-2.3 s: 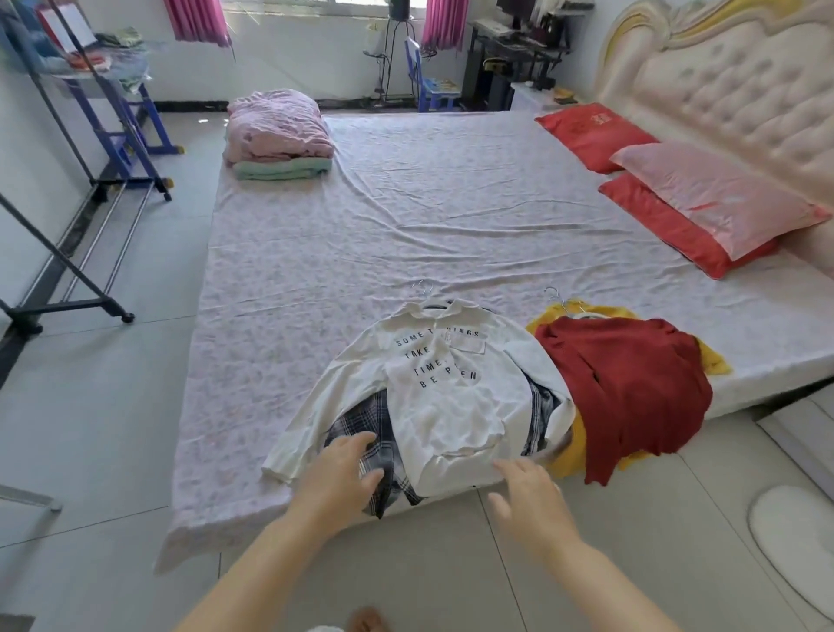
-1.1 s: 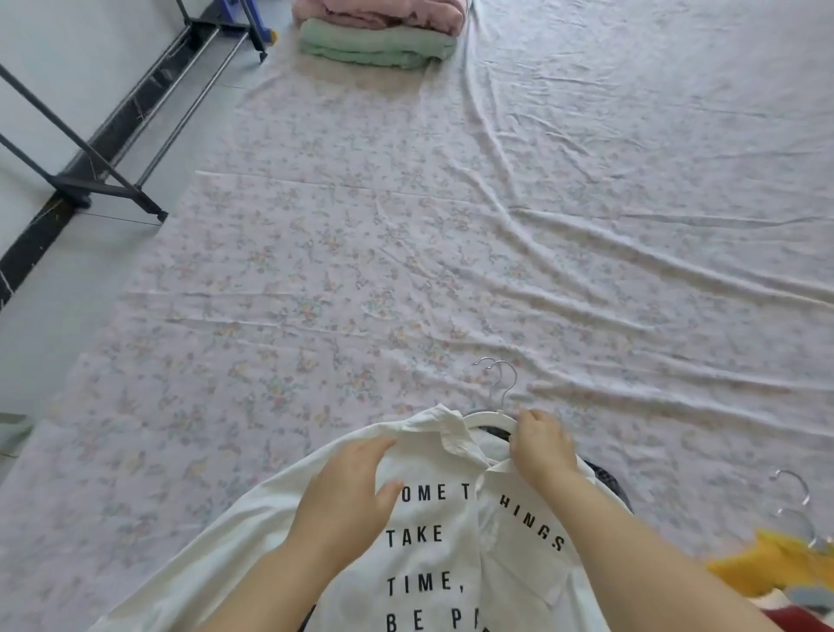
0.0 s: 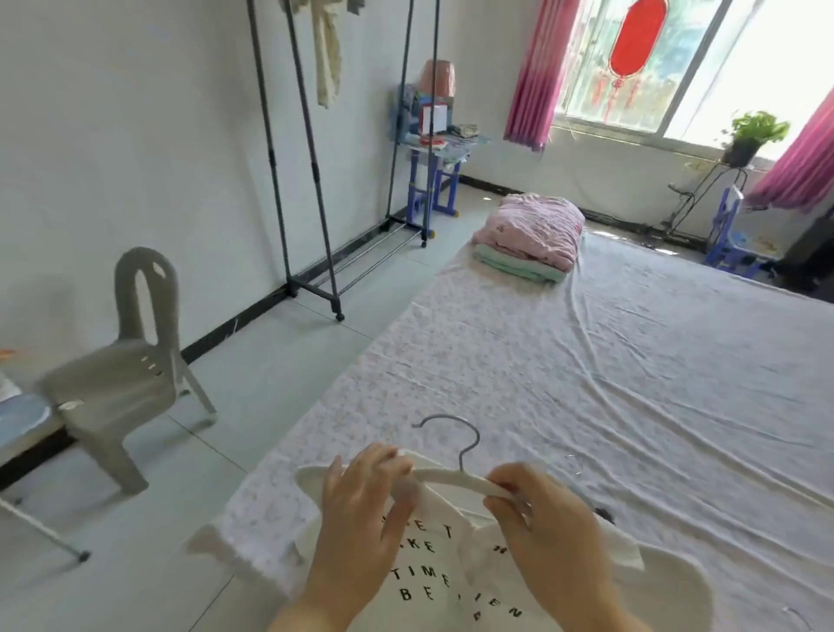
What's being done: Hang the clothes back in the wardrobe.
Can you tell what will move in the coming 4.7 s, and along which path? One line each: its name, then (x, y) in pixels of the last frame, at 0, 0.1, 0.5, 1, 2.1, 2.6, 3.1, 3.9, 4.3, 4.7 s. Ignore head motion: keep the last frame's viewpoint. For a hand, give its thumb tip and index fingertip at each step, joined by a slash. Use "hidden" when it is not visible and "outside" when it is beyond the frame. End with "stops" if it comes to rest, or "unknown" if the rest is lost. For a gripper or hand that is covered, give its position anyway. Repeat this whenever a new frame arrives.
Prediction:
white shirt with black lettering on a hanger: (453, 580) outside outside hidden hidden hidden hidden hidden hidden hidden
left hand: (412, 484)/(415, 461) (309, 514)/(318, 482) outside unknown
right hand: (481, 500)/(487, 483) (400, 517)/(398, 532) outside unknown

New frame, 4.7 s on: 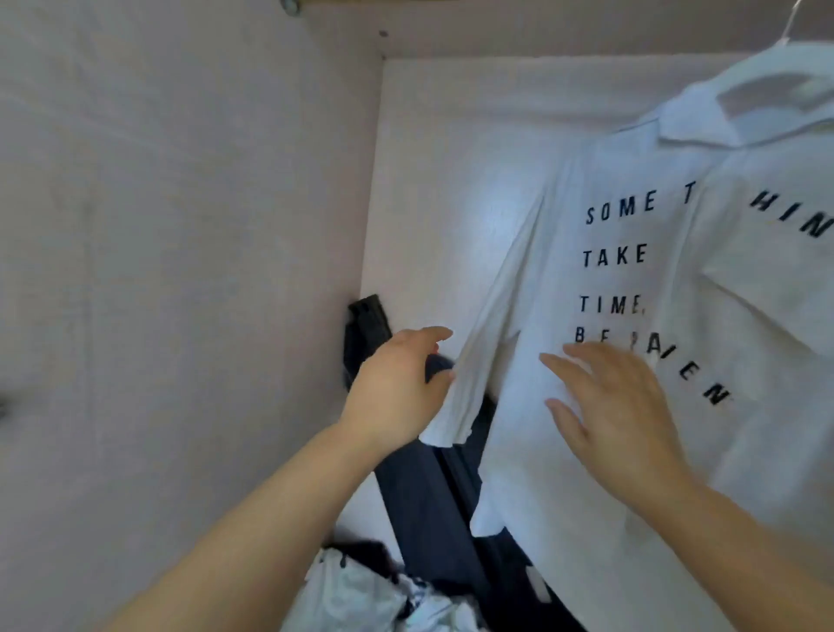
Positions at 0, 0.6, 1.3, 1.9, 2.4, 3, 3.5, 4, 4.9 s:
left hand: (451, 361)/(451, 315) outside unknown
right hand: (557, 395)/(552, 360) outside unknown

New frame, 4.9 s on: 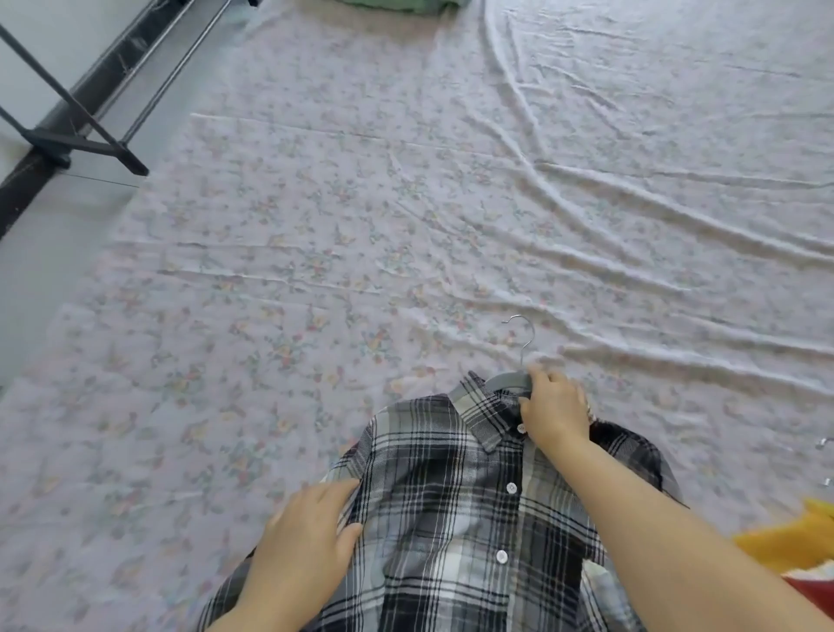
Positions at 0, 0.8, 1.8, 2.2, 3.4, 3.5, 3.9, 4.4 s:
black and white plaid shirt on a hanger: (476, 547) outside hidden hidden hidden hidden hidden hidden

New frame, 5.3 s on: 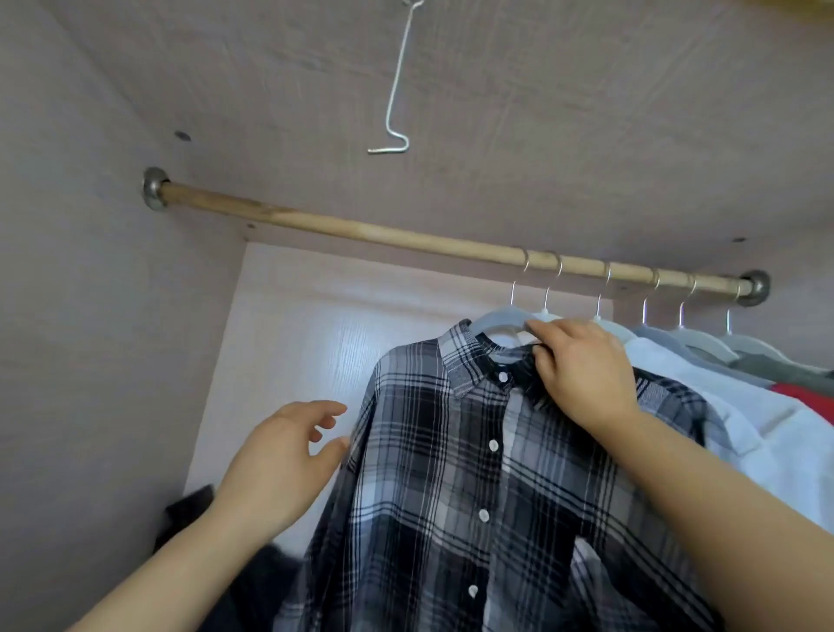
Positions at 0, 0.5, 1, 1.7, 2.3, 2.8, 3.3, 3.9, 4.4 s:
black and white plaid shirt on a hanger: (495, 502) outside stops
left hand: (345, 429)/(349, 394) outside unknown
right hand: (539, 347)/(531, 323) outside unknown

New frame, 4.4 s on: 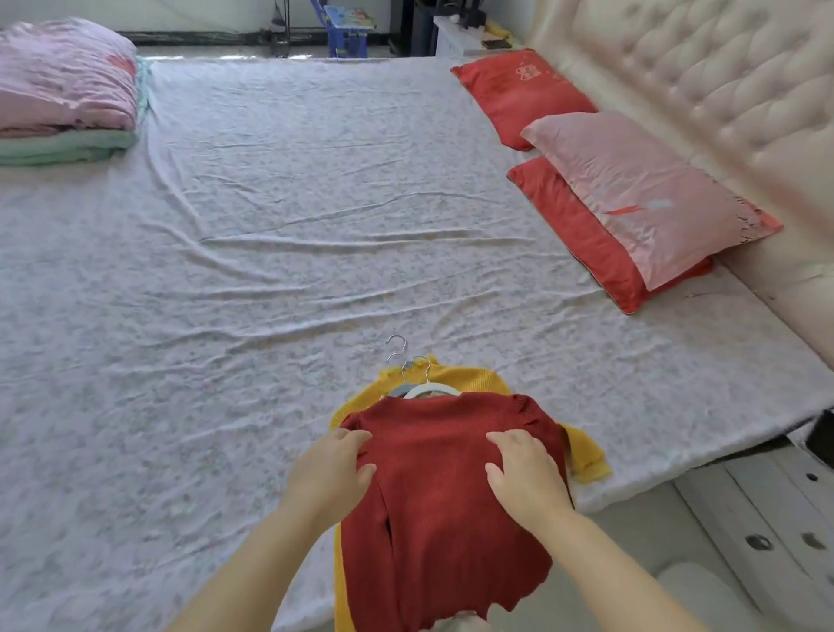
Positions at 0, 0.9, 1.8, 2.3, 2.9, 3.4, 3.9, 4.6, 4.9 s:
red ribbed sweater on a hanger: (443, 508) (436, 468) (356, 577) hidden hidden hidden hidden hidden hidden
left hand: (376, 452)/(372, 419) (386, 406)/(384, 386) (266, 582)/(248, 561) unknown
right hand: (485, 456)/(486, 423) (441, 383)/(436, 375) (355, 510)/(292, 490) unknown

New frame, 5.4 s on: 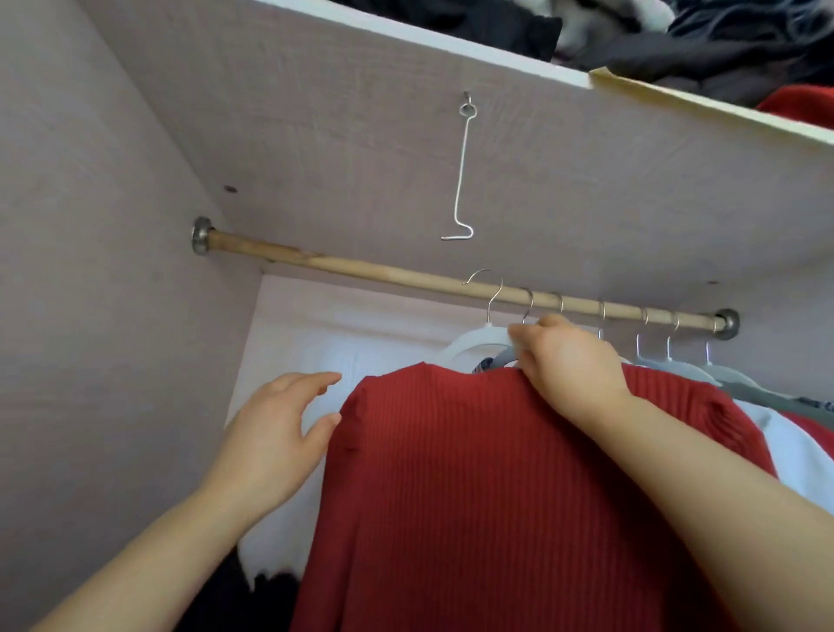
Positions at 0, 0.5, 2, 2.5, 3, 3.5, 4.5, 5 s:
red ribbed sweater on a hanger: (502, 515) (503, 491) hidden hidden hidden hidden hidden hidden
left hand: (334, 411)/(340, 369) (354, 409)/(358, 372) unknown
right hand: (526, 349)/(529, 354) (512, 359)/(514, 354) unknown

